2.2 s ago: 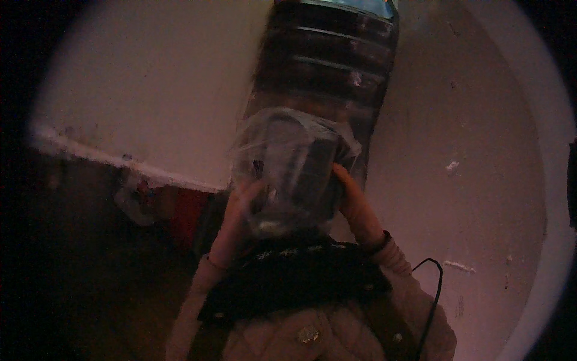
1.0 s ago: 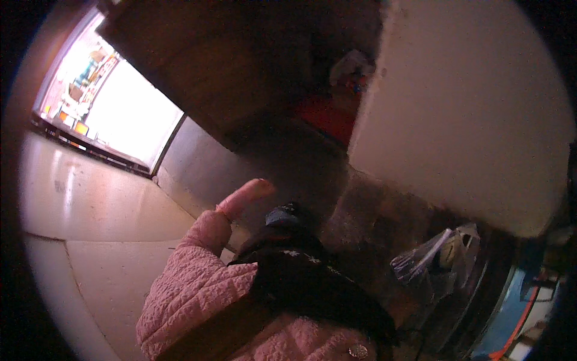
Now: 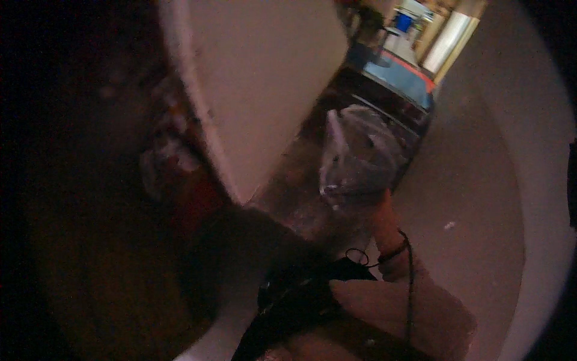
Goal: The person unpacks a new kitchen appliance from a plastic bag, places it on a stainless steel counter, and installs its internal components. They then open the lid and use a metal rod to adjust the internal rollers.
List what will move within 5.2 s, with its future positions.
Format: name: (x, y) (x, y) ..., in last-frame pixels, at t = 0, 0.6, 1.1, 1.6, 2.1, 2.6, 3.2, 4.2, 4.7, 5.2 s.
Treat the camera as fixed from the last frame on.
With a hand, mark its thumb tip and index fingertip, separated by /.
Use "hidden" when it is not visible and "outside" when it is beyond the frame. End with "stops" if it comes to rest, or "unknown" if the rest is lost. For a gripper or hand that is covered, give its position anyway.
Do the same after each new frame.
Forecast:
clear plastic bag: (362, 158) (373, 149) (382, 134) (411, 79) (408, 67) (415, 35) (427, 21) (426, 11) (419, 8) (417, 5)
rectangular steel tray: (359, 162) (372, 152) (383, 138) (412, 81) (408, 68) (415, 35) (427, 21) (425, 10) (418, 8) (416, 5)
left hand: (140, 278)/(137, 279) (212, 165)/(205, 165) (211, 199)/(201, 200) (366, 52)/(367, 48) (405, 52)/(404, 54) (413, 30)/(411, 33) (420, 17)/(415, 16) (423, 7)/(421, 8) (415, 4)/(415, 6) (415, 3)/(414, 4)
right hand: (378, 193)/(375, 185) (389, 163)/(383, 157) (394, 156)/(396, 144) (420, 89)/(420, 85) (419, 72)/(412, 73) (426, 41)/(420, 41) (434, 24)/(431, 24) (430, 13)/(427, 13) (422, 10)/(420, 10) (420, 8)/(418, 7)

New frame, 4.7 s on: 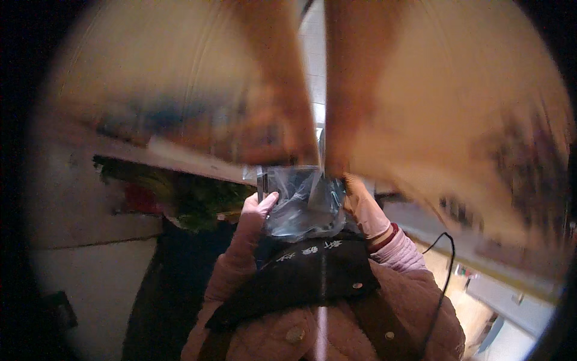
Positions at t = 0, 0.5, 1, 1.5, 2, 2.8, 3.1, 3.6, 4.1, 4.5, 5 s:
clear plastic bag: (302, 200) (302, 125) (273, 36) (268, 2) outside outside outside outside outside outside outside
rectangular steel tray: (299, 200) (299, 130) (271, 39) (266, 3) outside outside outside outside outside outside outside
left hand: (275, 193)/(279, 199) (282, 141)/(282, 147) (253, 45)/(257, 48) (254, 6)/(251, 8) outside outside outside (275, 1)/(270, 1) (273, 3)/(270, 3) (271, 6)/(269, 7) outside
right hand: (331, 166)/(322, 167) (328, 115)/(318, 115) (292, 26)/(288, 29) (282, 0)/(278, 1) outside outside outside outside outside outside outside

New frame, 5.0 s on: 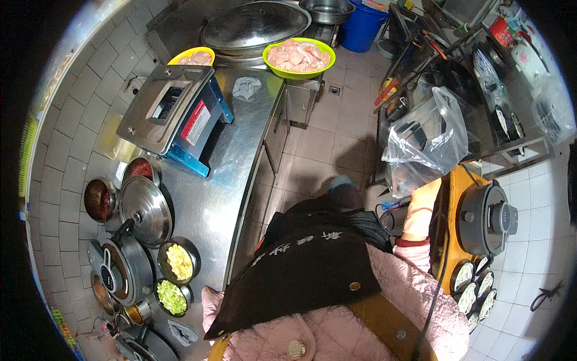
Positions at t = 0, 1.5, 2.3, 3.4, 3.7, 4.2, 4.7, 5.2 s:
clear plastic bag: (426, 143) (336, 115) (284, 155) (201, 235) (191, 233) (201, 216) (195, 207) (186, 220)
rectangular steel tray: (420, 144) (339, 109) (291, 157) (184, 256) (173, 257) (166, 260) (156, 265) (183, 201)
black plastic feed chute frame: hidden hidden hidden (204, 229) (195, 225) (196, 212) (189, 210) (187, 213)
left hand: (219, 290)/(213, 293) (227, 246)/(219, 246) (300, 191)/(265, 179) (193, 281)/(193, 279) (186, 287)/(186, 283) (185, 287)/(187, 281) (183, 295)/(180, 290) (202, 251)/(199, 244)
right hand: (411, 167)/(425, 154) (362, 116)/(355, 117) (301, 137)/(294, 145) (219, 204)/(218, 212) (207, 203)/(203, 210) (201, 196)/(199, 202) (195, 199)/(200, 187) (233, 187)/(229, 190)

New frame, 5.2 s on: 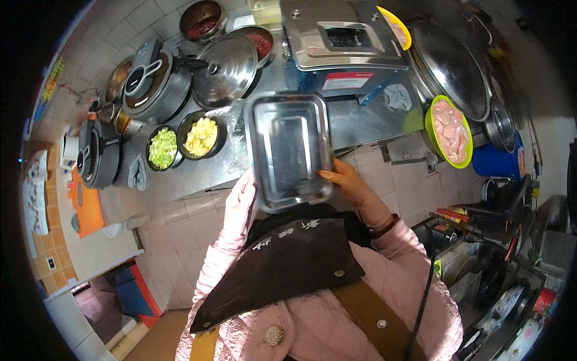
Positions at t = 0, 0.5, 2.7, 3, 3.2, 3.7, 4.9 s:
clear plastic bag: (238, 131) (238, 131) (238, 131) (238, 131) (238, 131) (255, 130) (254, 135)
rectangular steel tray: (290, 151) (342, 138) (331, 114) (324, 111) stops
black plastic feed chute frame: (259, 122) (256, 125) (256, 125) (256, 125) (256, 125) (256, 125) (255, 136)
left hand: (248, 183)/(250, 170) (252, 185)/(265, 183) (251, 193)/(262, 192) (244, 196)/(256, 194) (242, 194)/(252, 192) (282, 164)/(277, 152) (239, 144)/(243, 136)
right hand: (322, 173)/(315, 166) (356, 150)/(354, 147) (351, 118)/(343, 124) (341, 116)/(338, 116) (347, 116)/(341, 118) (271, 149)/(273, 149) (281, 127)/(282, 99)

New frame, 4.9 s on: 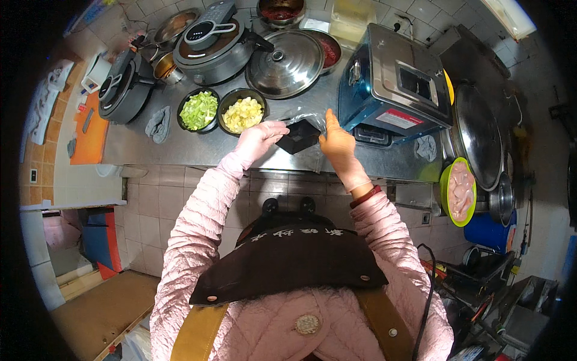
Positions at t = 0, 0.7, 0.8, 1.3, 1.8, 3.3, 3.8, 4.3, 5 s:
clear plastic bag: (302, 135) (305, 131) (315, 131) (317, 132) (307, 138) (310, 142) (313, 137) (306, 144) (296, 165)
black plastic feed chute frame: (298, 136) (289, 127) (288, 129) (265, 170) (262, 158) (275, 133) stops
metal comb with two rods: hidden hidden hidden (313, 139) (305, 140) (319, 134) (322, 132) (317, 140) (308, 174)
left hand: (280, 137)/(286, 131) (261, 121)/(263, 118) (258, 122)/(260, 119) (236, 161)/(243, 159) (252, 185)/(257, 176) (278, 174)/(280, 178) (276, 168)/(280, 162) (278, 175)/(279, 169) (256, 176)/(260, 164)
right hand: (322, 137)/(333, 111) (313, 143)/(311, 140) (316, 147)/(314, 143) (330, 141)/(334, 127) (311, 148)/(315, 144) (322, 152)/(312, 151) (320, 155)/(314, 150) (320, 159)/(313, 152) (335, 183)/(320, 184)

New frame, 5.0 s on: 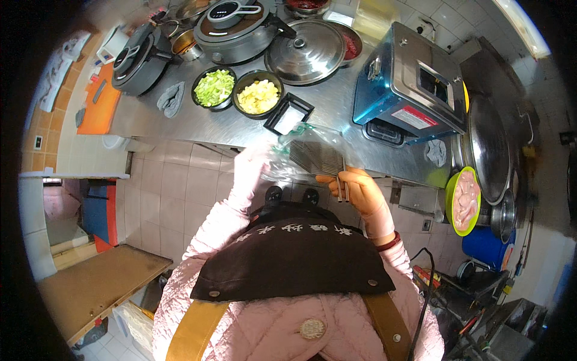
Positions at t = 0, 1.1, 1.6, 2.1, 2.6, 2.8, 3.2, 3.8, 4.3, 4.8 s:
clear plastic bag: (307, 152) outside hidden hidden hidden hidden hidden hidden hidden hidden
metal comb with two rods: (319, 161) (406, 175) (439, 213) (441, 213) (477, 190) (484, 183) (488, 166) (461, 94) (373, 108) (304, 139)
left hand: (266, 158)/(270, 146) (229, 19)/outside unknown
right hand: (346, 172)/(330, 173) (424, 194)/(411, 196) (444, 237)/(432, 228) (438, 236)/(437, 227) (472, 206)/(471, 194) (484, 196)/(480, 181) (486, 174)/(479, 167) (469, 106)/(464, 107) (392, 123)/(392, 114) (374, 142)/(371, 128)

